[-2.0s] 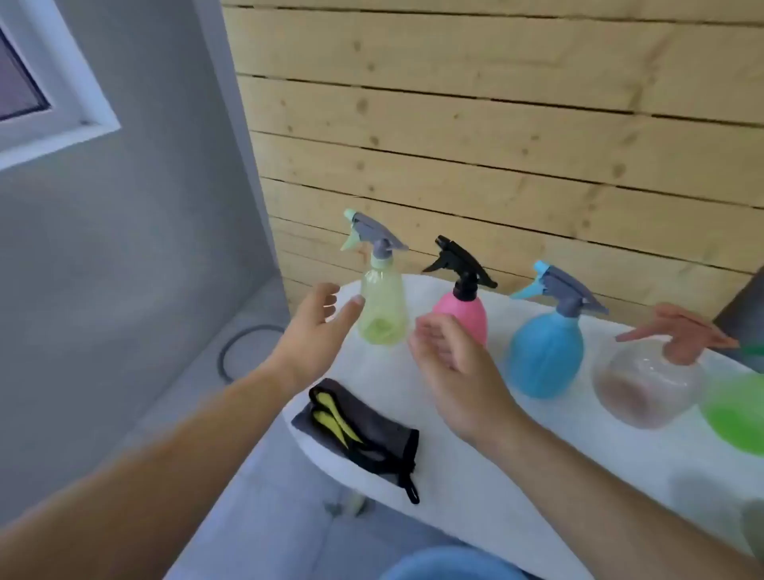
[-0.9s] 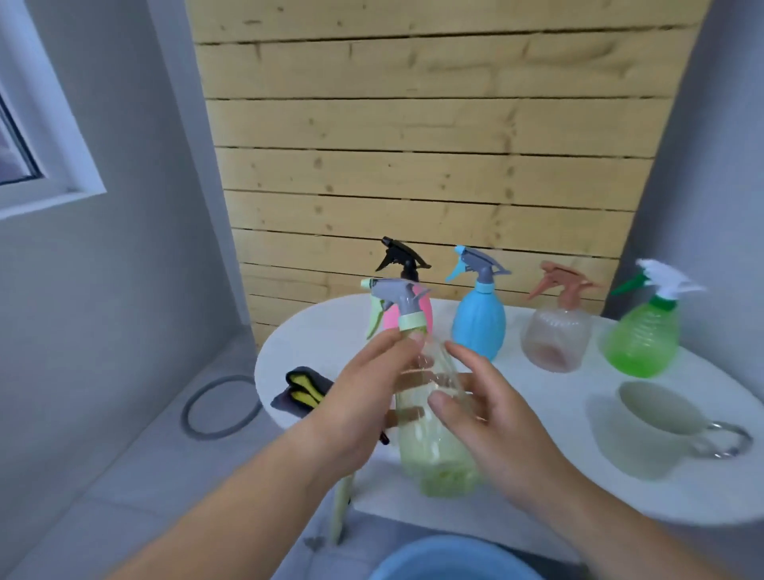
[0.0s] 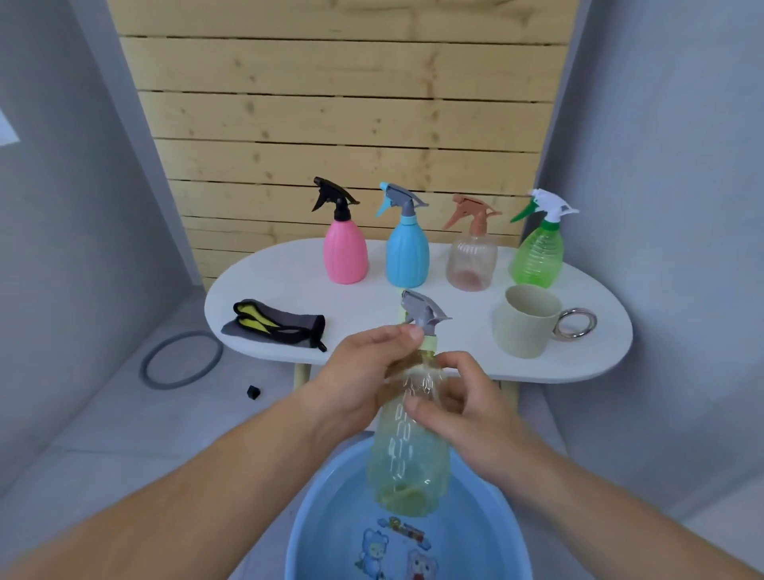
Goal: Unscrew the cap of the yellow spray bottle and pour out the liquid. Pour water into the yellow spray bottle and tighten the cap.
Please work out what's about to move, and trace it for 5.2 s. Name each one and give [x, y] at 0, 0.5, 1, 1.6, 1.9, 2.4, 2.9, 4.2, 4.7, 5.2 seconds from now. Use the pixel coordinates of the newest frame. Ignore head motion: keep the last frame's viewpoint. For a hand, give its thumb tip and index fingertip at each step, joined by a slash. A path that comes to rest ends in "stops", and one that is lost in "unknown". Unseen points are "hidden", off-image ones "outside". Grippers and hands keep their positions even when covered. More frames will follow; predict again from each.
translucent yellow spray bottle: [412, 442] [420, 428] [423, 433] [428, 448] [474, 446] [448, 401] [447, 372] [421, 430] [372, 504] [373, 550]
gray and pale yellow spray cap with tube: [421, 315] [397, 305] [395, 311] [336, 266] [323, 239] [406, 306] [412, 311] stops
beige mug with metal ring handle: [526, 321] [526, 321] [526, 321] [526, 321] [526, 321] [526, 321] [526, 321] [532, 322] [441, 494] [437, 521]
left hand: [424, 329]/[427, 341] [406, 330]/[421, 333] [411, 344]/[422, 338] [363, 276]/[365, 276] [348, 248]/[346, 248] [409, 318]/[394, 309] [424, 294]/[418, 301] [439, 435]/[426, 395] [394, 515]/[372, 475] [383, 570]/[369, 524]
right hand: [405, 400]/[421, 372] [394, 388]/[410, 348] [396, 395]/[412, 356] [401, 412]/[417, 372] [435, 417]/[450, 379] [427, 378]/[444, 343] [434, 355]/[455, 320] [559, 355]/[567, 376] [462, 497]/[474, 524] [453, 519]/[460, 537]

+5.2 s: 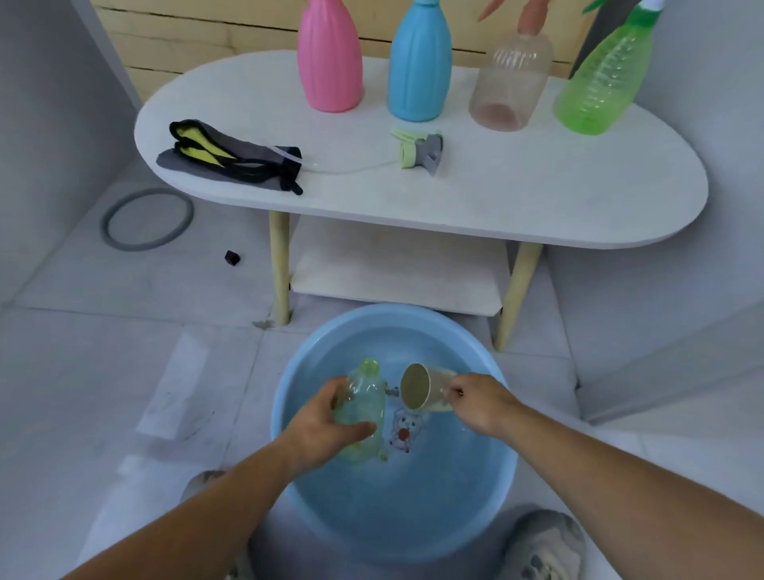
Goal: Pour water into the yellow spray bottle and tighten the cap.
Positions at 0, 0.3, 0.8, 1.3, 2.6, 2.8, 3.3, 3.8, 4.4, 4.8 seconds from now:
translucent yellow spray bottle: [361, 413] [361, 409] [360, 408] [351, 393] [371, 384] stops
beige mug with metal ring handle: [427, 387] [434, 384] [425, 385] [412, 352] [420, 301] [419, 298] [418, 290] [417, 285] [412, 285] [405, 287]
left hand: [370, 430]/[358, 389] [371, 424]/[358, 385] [371, 422]/[357, 383] [364, 411]/[347, 367] [384, 402]/[362, 346] stops
right hand: [446, 388]/[452, 403] [450, 386]/[457, 402] [443, 388]/[447, 404] [448, 358]/[456, 383] [463, 314]/[466, 338] [461, 314]/[462, 331] [465, 311]/[456, 316] [463, 312]/[460, 312] [457, 316]/[453, 311] [454, 319]/[462, 325]

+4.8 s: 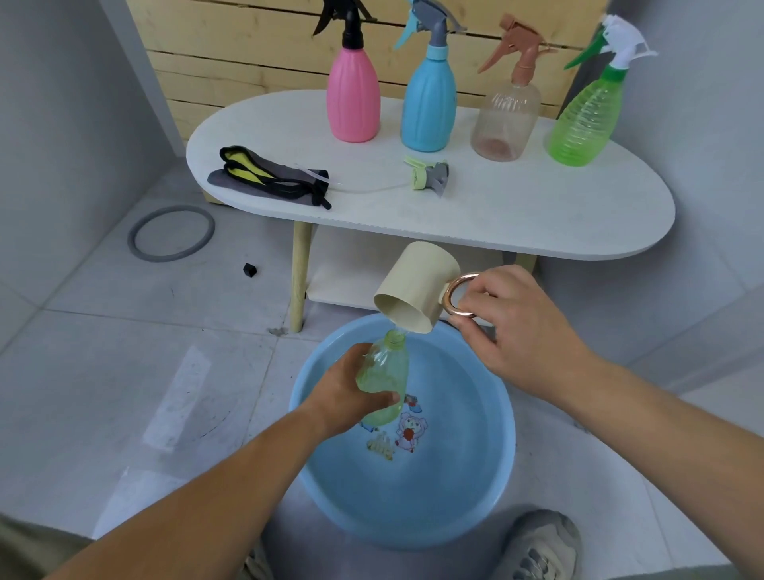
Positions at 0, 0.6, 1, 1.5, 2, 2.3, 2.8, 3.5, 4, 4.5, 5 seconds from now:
translucent yellow spray bottle: [382, 379] [376, 382] [372, 390] [374, 395] [373, 395] [369, 388] [376, 378] [379, 373] stops
beige mug with metal ring handle: [417, 287] [425, 309] [430, 381] [438, 389] [435, 392] [425, 373] [425, 315] [422, 295] [419, 291] [413, 288] [411, 281]
left hand: [394, 392]/[376, 347] [389, 398]/[370, 354] [387, 406]/[368, 363] [388, 410]/[370, 368] [386, 411]/[368, 367] [384, 404]/[366, 362] [391, 394]/[369, 348] [393, 390]/[370, 342] stops
right hand: [460, 310]/[466, 317] [456, 317]/[472, 341] [450, 374]/[455, 396] [452, 394]/[467, 407] [447, 394]/[462, 409] [447, 372]/[457, 397] [464, 324]/[462, 345] [461, 302]/[457, 318] [456, 301]/[455, 318] [452, 304]/[452, 318] [451, 303]/[451, 310]

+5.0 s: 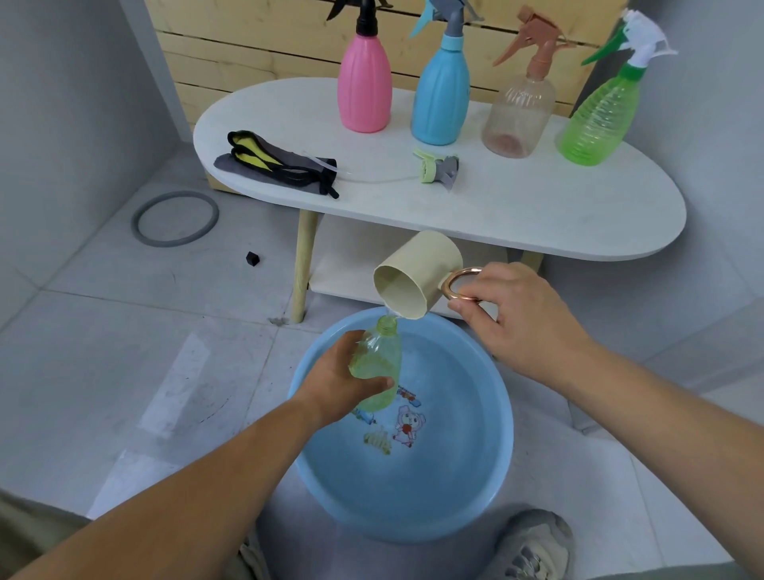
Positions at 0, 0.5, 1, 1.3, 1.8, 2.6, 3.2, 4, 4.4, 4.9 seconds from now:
translucent yellow spray bottle: [376, 365] [376, 363] [373, 369] [370, 377] [374, 385] [369, 378] [380, 371] stops
beige mug with metal ring handle: [418, 274] [409, 272] [414, 288] [438, 363] [435, 394] [427, 338] [433, 303] [433, 291] [431, 289] [428, 284]
left hand: [391, 378]/[368, 333] [390, 377]/[368, 332] [389, 382]/[366, 338] [386, 394]/[366, 350] [387, 400]/[372, 359] [384, 393]/[365, 352] [393, 388]/[372, 340] stops
right hand: [457, 298]/[457, 305] [451, 303]/[459, 312] [449, 305]/[451, 319] [458, 357]/[461, 376] [450, 382]/[455, 405] [460, 339]/[460, 358] [475, 308]/[481, 335] [472, 300]/[465, 310] [469, 305]/[467, 317] [468, 304]/[464, 313]

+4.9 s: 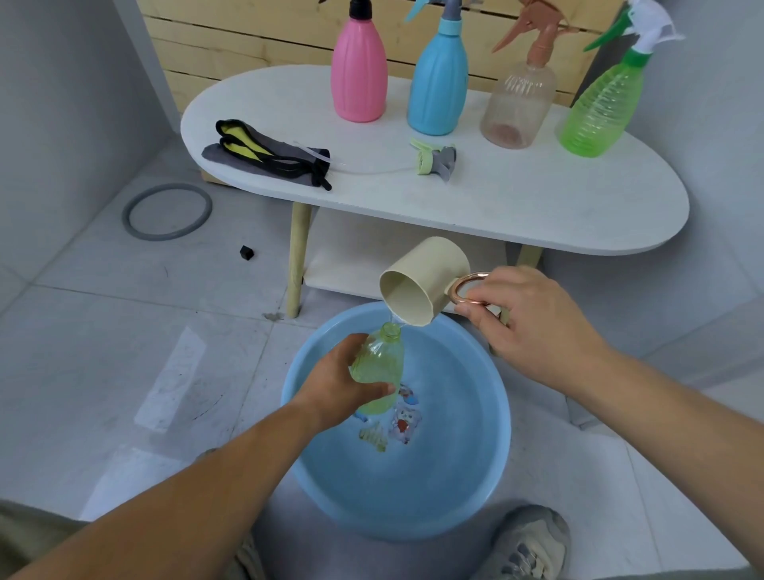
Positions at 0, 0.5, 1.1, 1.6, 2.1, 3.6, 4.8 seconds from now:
beige mug with metal ring handle: [424, 280] [416, 278] [413, 285] [434, 378] [431, 389] [420, 298] [416, 287]
left hand: [390, 385]/[372, 339] [390, 386]/[372, 339] [390, 386]/[368, 341] [387, 392]/[372, 350] [385, 398]/[369, 355] [390, 386]/[372, 342] [392, 385]/[372, 341]
right hand: [465, 301]/[460, 309] [456, 307]/[465, 315] [446, 306]/[452, 318] [450, 367]/[454, 385] [445, 379]/[448, 401] [463, 302]/[460, 316] [457, 303]/[458, 317]

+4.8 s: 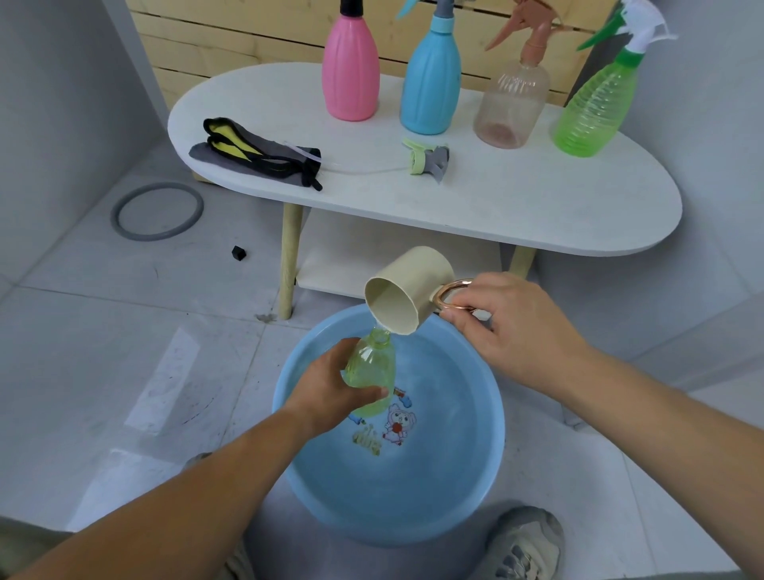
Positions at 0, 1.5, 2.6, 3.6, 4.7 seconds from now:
beige mug with metal ring handle: [408, 289] [408, 300] [418, 388] [409, 298] [405, 286]
right hand: [450, 305]/[450, 320] [439, 308]/[451, 333] [435, 377]/[436, 399] [451, 302]/[450, 321] [445, 307]/[445, 316]

